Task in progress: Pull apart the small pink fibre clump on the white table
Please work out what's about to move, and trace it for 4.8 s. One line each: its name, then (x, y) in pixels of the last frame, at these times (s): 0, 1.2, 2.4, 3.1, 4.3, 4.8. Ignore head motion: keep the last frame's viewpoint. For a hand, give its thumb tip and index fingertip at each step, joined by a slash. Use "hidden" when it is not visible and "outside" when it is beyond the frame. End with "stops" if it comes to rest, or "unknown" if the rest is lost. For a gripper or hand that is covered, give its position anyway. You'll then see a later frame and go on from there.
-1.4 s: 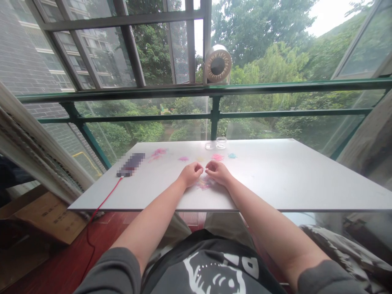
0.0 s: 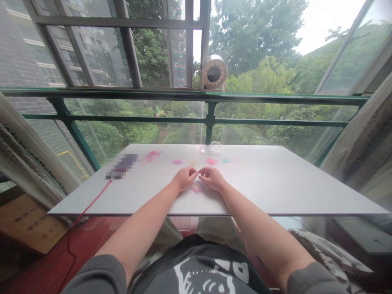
right hand: (201, 177)/(198, 176) (231, 161)/(229, 160) (204, 175)/(202, 176) (198, 174)/(198, 175) (201, 176)/(200, 177) (202, 175)/(201, 176)

